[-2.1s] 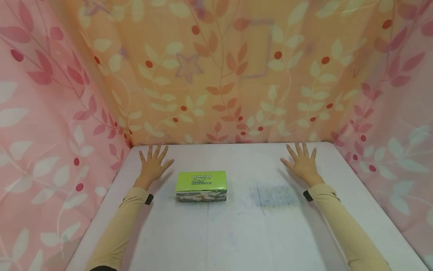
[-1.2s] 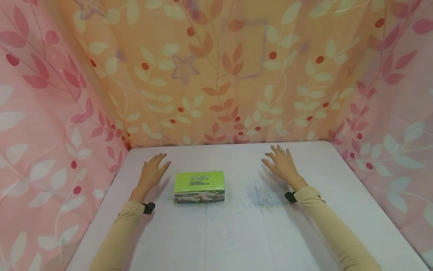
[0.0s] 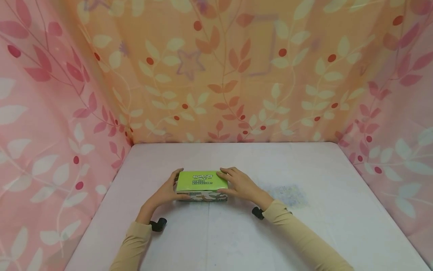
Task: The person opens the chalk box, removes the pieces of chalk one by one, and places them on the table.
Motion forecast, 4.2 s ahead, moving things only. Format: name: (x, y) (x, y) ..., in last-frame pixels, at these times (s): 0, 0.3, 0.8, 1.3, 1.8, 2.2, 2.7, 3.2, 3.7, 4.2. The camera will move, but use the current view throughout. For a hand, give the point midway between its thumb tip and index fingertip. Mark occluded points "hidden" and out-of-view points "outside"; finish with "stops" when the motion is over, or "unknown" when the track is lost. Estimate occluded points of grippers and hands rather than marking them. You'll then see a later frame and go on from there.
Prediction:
left hand: (184, 183) (185, 184) (185, 184) (185, 184) (184, 183) (183, 182) (184, 181) (184, 177) (183, 180) (175, 180)
right hand: (216, 183) (215, 183) (215, 179) (217, 169) (219, 155) (222, 162) (223, 170) (224, 167) (219, 178) (229, 182)

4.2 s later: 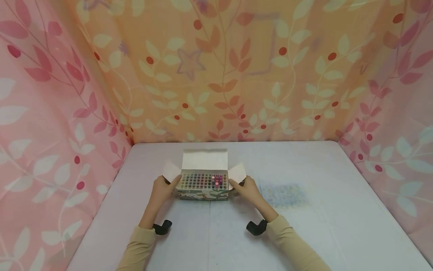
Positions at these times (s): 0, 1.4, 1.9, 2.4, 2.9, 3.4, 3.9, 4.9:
dark pink chalk stick: hidden hidden hidden hidden hidden (214, 174) (214, 171) (236, 170)
left hand: (176, 180) (167, 176) (179, 166) (201, 177) (204, 181) stops
right hand: (230, 181) (237, 179) (234, 166) (214, 173) (212, 175) (211, 175) (213, 168) (237, 161)

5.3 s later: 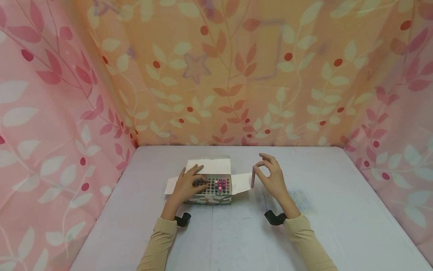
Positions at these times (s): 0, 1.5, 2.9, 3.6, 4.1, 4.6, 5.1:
dark pink chalk stick: (253, 178) (261, 198) stops
right hand: (255, 169) (259, 190) (256, 184) (241, 176) (220, 182) (214, 182) (215, 182)

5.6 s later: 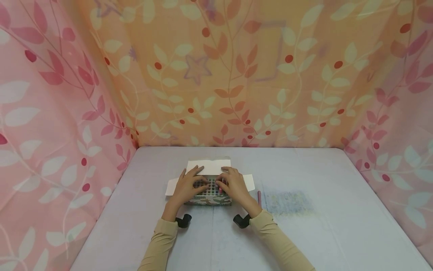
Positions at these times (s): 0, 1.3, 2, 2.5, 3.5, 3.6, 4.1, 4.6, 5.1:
light pink chalk stick: (217, 181) (219, 179) (228, 176) (244, 177) (265, 181) (265, 184) (267, 197) (265, 200) (265, 200)
right hand: (216, 183) (219, 174) (231, 169) (246, 171) (268, 174) (268, 176) (266, 189) (264, 190) (262, 191)

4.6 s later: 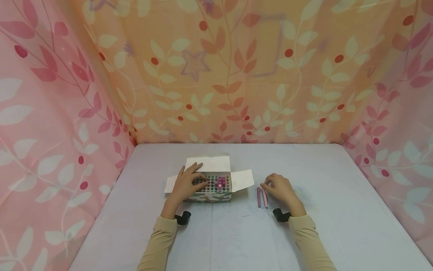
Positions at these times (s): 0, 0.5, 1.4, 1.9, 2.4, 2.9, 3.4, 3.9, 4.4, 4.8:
right hand: (263, 187) (261, 188) (259, 180) (251, 171) (235, 171) (223, 175) (220, 176) (219, 177) (219, 176) (219, 173)

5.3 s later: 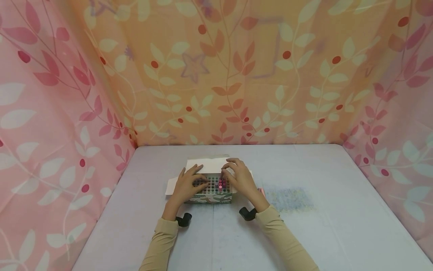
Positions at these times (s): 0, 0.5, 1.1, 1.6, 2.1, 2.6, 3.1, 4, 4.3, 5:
purple chalk stick: (223, 175) (226, 171) (237, 173) (245, 175) (253, 176) (261, 183) (267, 189) (268, 197) stops
right hand: (222, 171) (227, 166) (238, 166) (247, 167) (256, 168) (263, 174) (267, 181) (268, 188) stops

